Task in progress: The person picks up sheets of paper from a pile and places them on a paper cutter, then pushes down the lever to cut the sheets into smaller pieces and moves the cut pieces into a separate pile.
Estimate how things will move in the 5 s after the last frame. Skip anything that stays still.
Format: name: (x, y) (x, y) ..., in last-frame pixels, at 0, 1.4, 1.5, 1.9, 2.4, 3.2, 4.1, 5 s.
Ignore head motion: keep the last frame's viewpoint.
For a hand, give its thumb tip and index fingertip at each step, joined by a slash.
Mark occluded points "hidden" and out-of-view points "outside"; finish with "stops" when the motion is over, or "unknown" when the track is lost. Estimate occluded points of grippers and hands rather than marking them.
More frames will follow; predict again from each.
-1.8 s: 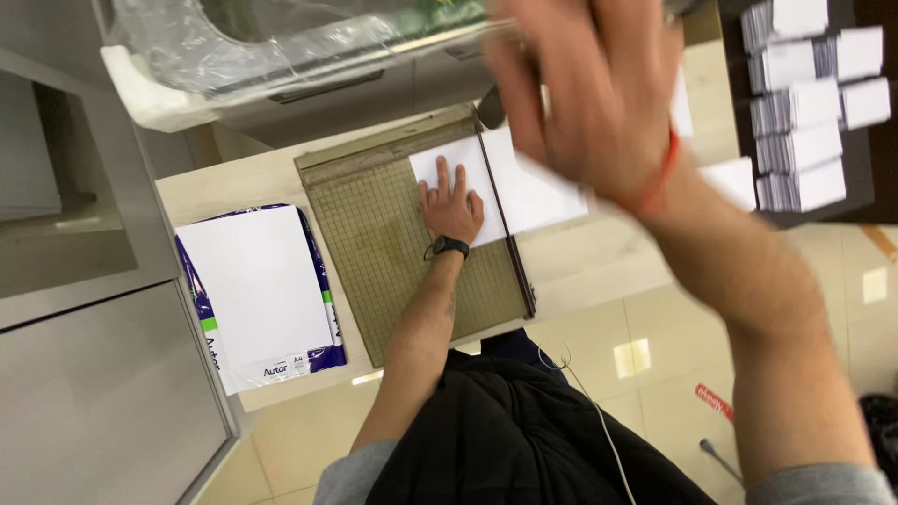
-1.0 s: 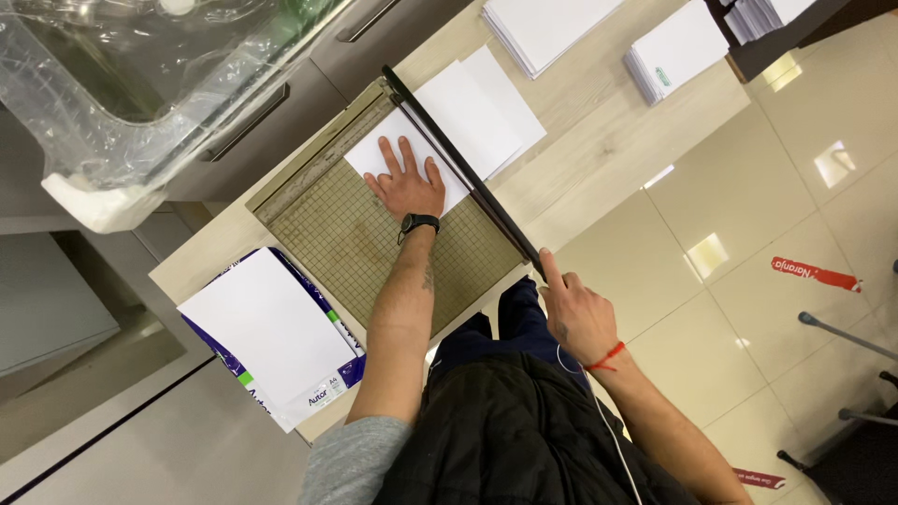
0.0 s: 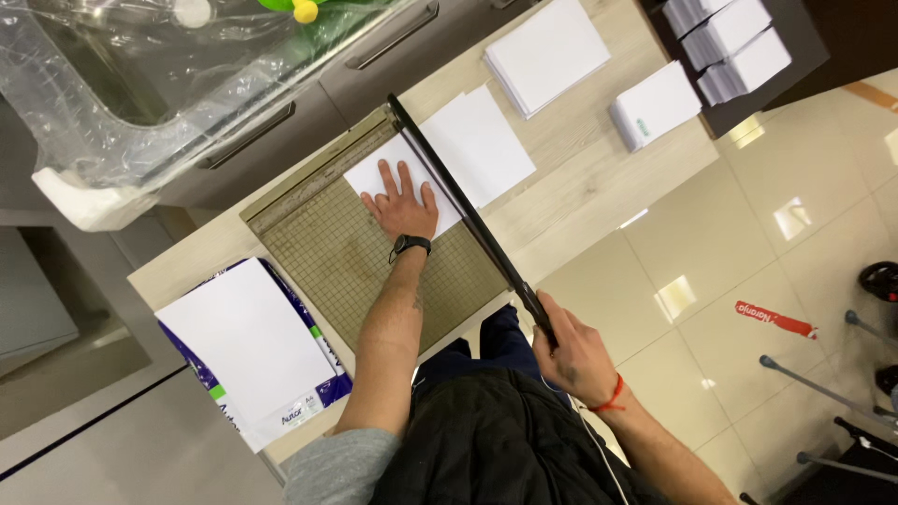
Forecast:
black paper cutter lever: (474, 222) outside outside (357, 69) stops
white paper sheets: (401, 188) (408, 171) (410, 166) (408, 156) (448, 158) (453, 135) (462, 136) (462, 136)
bunch of white paper sheets: (246, 346) (246, 346) (246, 346) (246, 346) (246, 346) (246, 346) (246, 346) (238, 328)
left hand: (424, 180)/(399, 159) (427, 162)/(402, 139) (426, 159)/(401, 136) (426, 153)/(402, 129) (414, 193)/(393, 174) (488, 353)/(485, 354) (429, 405)/(426, 401) (383, 461)/(386, 455)

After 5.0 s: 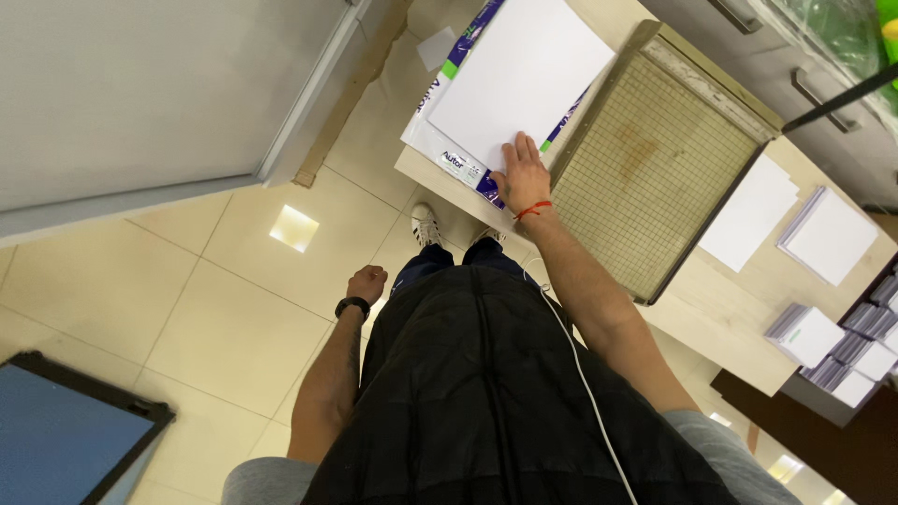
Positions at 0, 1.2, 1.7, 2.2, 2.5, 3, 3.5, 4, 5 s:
left hand: (389, 268)/(384, 265) (395, 274)/(389, 270) (403, 271)/(400, 270) (401, 281)/(400, 281) (400, 277)/(399, 276) (401, 278)/(400, 277) (402, 276)/(402, 276) (403, 276)/(401, 274) (412, 252)/(411, 247)
right hand: (491, 173)/(503, 148) (494, 148)/(499, 141) (525, 156)/(503, 148) (486, 166)/(499, 142) (492, 162)/(500, 145) (493, 162)/(499, 145) (505, 154)/(504, 152) (497, 154)/(504, 160) (509, 151)/(505, 162)

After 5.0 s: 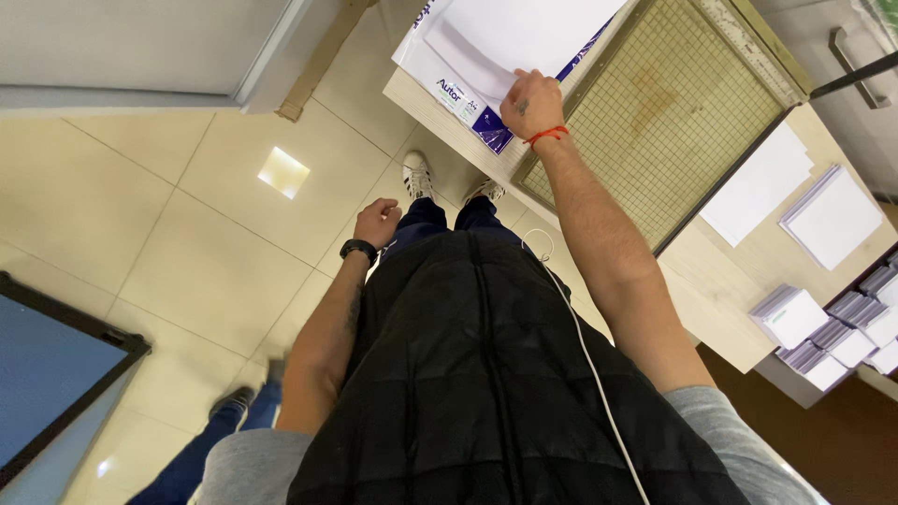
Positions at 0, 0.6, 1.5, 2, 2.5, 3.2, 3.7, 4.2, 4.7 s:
bunch of white paper sheets: (526, 31) outside outside (512, 35) outside outside outside outside outside
left hand: (400, 206)/(400, 201) (434, 116)/(432, 107) outside/(425, 42) (464, 36)/(464, 33) outside outside outside outside outside
right hand: (513, 102)/(507, 114) (480, 102)/(490, 95) (488, 94)/(484, 98) (492, 120)/(487, 121) (466, 114)/(474, 108) (459, 109)/(470, 93) (462, 111)/(472, 97) (474, 108)/(474, 104) (492, 91)/(487, 100)

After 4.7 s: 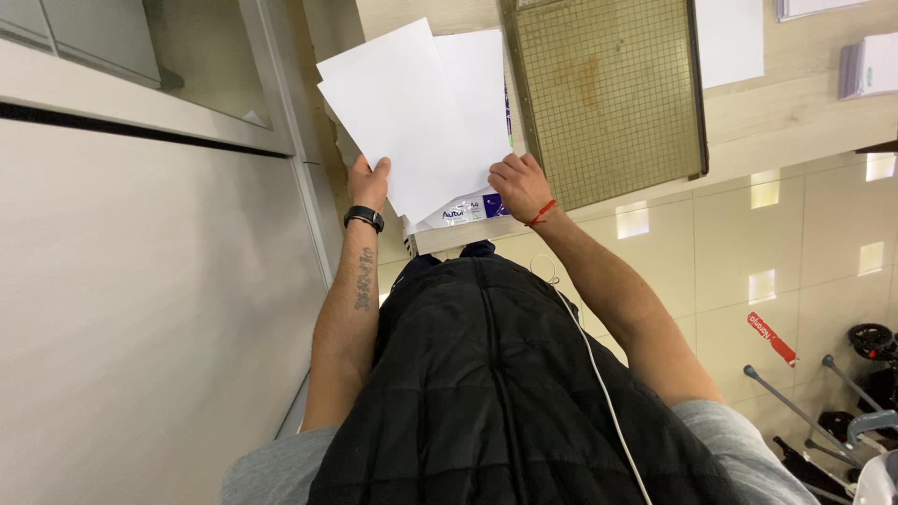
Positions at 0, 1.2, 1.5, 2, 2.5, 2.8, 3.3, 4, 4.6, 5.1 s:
bunch of white paper sheets: (404, 123) (444, 130) (440, 134) (441, 142) (442, 136) (445, 138) (440, 129) (582, 70) (646, 73) (655, 36)
left hand: (389, 158)/(383, 155) (422, 161)/(403, 159) (425, 161)/(416, 161) (423, 164)/(408, 151) (424, 160)/(413, 136) (425, 162)/(419, 140) (426, 145)/(423, 127) (513, 105)/(514, 85) (598, 75)/(596, 60) (572, 110)/(559, 97)
right hand: (492, 174)/(494, 181) (506, 195)/(510, 185) (499, 200)/(506, 190) (502, 195)/(509, 185) (498, 183)/(509, 171) (489, 169)/(505, 156) (490, 142)/(485, 158) (618, 107)/(635, 87) (686, 81)/(690, 63) (678, 62)/(683, 52)

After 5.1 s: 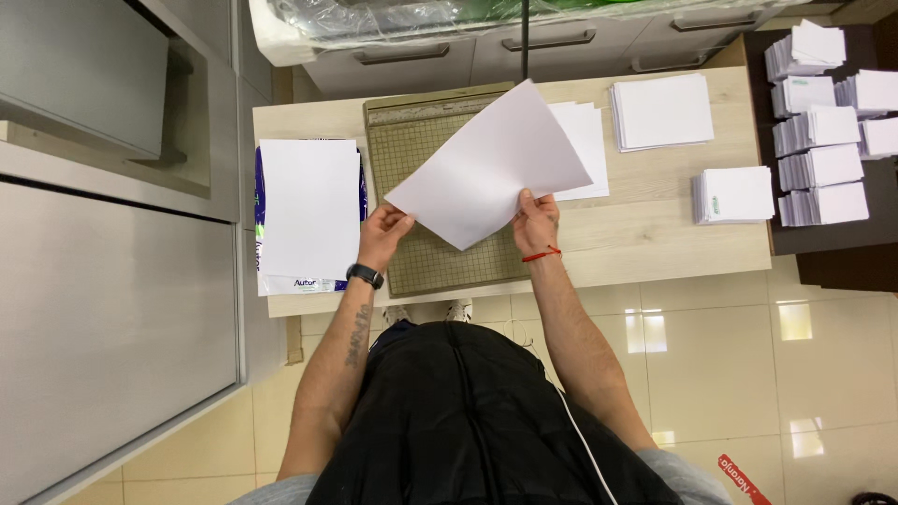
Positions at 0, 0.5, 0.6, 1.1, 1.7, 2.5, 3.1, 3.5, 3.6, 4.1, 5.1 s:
bunch of white paper sheets: (491, 166) (439, 201) (439, 206) (453, 220) (505, 219) (527, 172) (527, 165) (526, 168) (529, 169) (527, 164) (512, 167)
left hand: (414, 216)/(406, 205) (394, 232)/(389, 220) (394, 234)/(387, 221) (407, 227)/(394, 214) (463, 220)/(448, 208) (475, 181)/(460, 163) (475, 175)/(458, 157) (479, 175)/(463, 151) (483, 174)/(474, 147) (503, 155)/(489, 145) (495, 166)/(503, 137)
right hand: (524, 188)/(530, 180) (506, 214)/(512, 215) (505, 223)/(512, 224) (544, 255)/(553, 252) (565, 223)/(575, 224) (575, 168)/(578, 174) (573, 165)/(575, 172) (573, 166)/(577, 172) (574, 165)/(579, 169) (569, 54)/(578, 29) unknown

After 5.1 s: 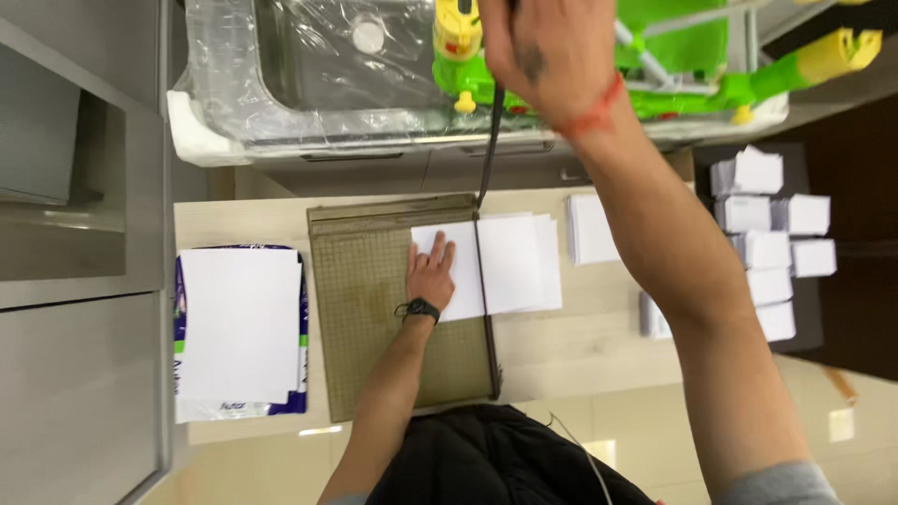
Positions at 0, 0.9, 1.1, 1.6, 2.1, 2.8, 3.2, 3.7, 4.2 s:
black paper cutter lever: hidden (500, 306) (495, 303) (494, 302) (533, 353) (532, 90) (514, 24) (512, 119) (512, 119)
bunch of white paper sheets: (460, 268) (452, 266) (451, 268) (451, 273) (455, 265) (459, 264) (463, 259) (466, 260) (520, 252)
left hand: (444, 264)/(453, 237) (468, 267)/(454, 232) (469, 271)/(454, 236) (467, 274)/(456, 240) (470, 267)/(457, 233) (471, 256)/(461, 225) (473, 250)/(462, 221) (478, 251)/(471, 222) (466, 281)/(451, 255)

